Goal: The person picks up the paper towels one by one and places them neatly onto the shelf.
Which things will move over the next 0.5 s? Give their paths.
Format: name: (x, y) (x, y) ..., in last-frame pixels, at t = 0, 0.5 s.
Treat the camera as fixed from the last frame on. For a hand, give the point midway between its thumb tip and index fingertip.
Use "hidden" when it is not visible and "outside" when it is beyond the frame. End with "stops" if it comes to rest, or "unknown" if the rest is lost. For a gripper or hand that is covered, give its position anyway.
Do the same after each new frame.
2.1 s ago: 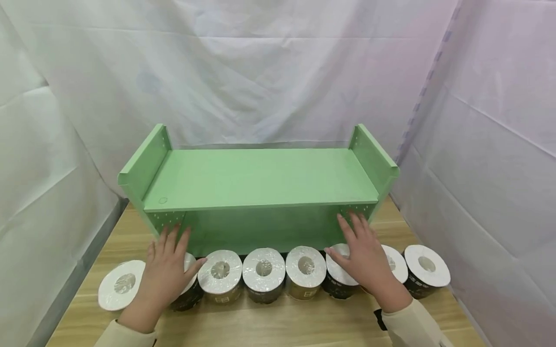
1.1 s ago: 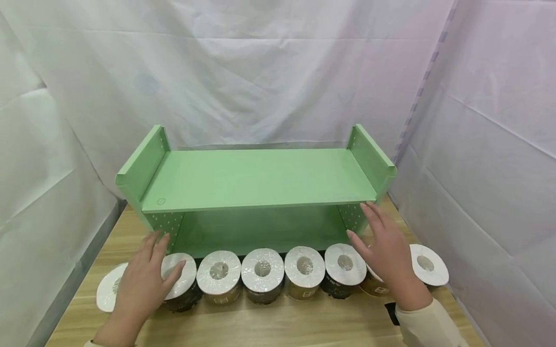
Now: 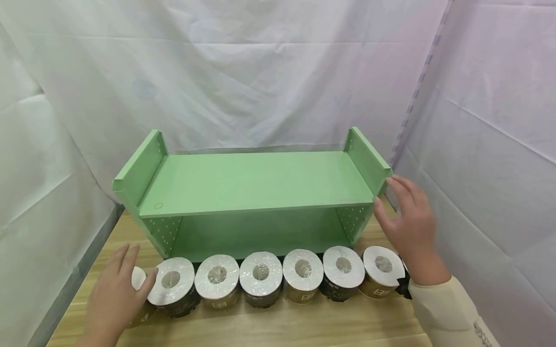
right hand: (386, 189) (394, 173)

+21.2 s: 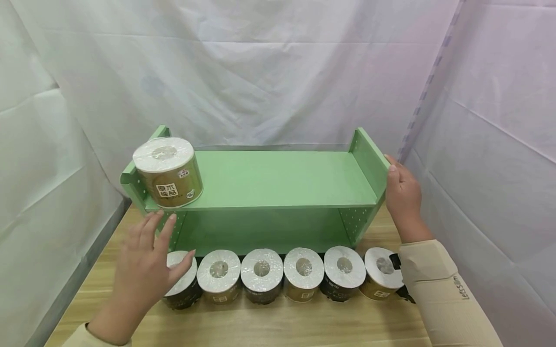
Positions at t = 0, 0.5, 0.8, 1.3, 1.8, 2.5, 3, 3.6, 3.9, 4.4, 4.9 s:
left hand: (179, 235) (178, 245) (173, 250) (166, 261) (164, 275) (163, 281) (166, 284) (172, 282) stops

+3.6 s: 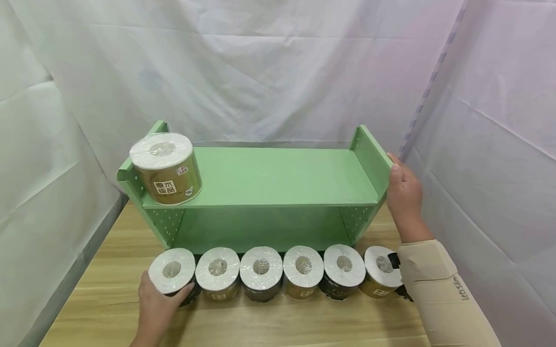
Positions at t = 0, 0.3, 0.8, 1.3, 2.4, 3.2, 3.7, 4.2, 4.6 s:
black-wrapped paper roll: (175, 278) (175, 277) (174, 278) (174, 278) (174, 279) (172, 279) (165, 273) (163, 269) (160, 266)
left hand: (170, 280) (170, 280) (170, 279) (170, 279) (170, 280) (167, 279) (158, 273) (156, 271) (154, 267)

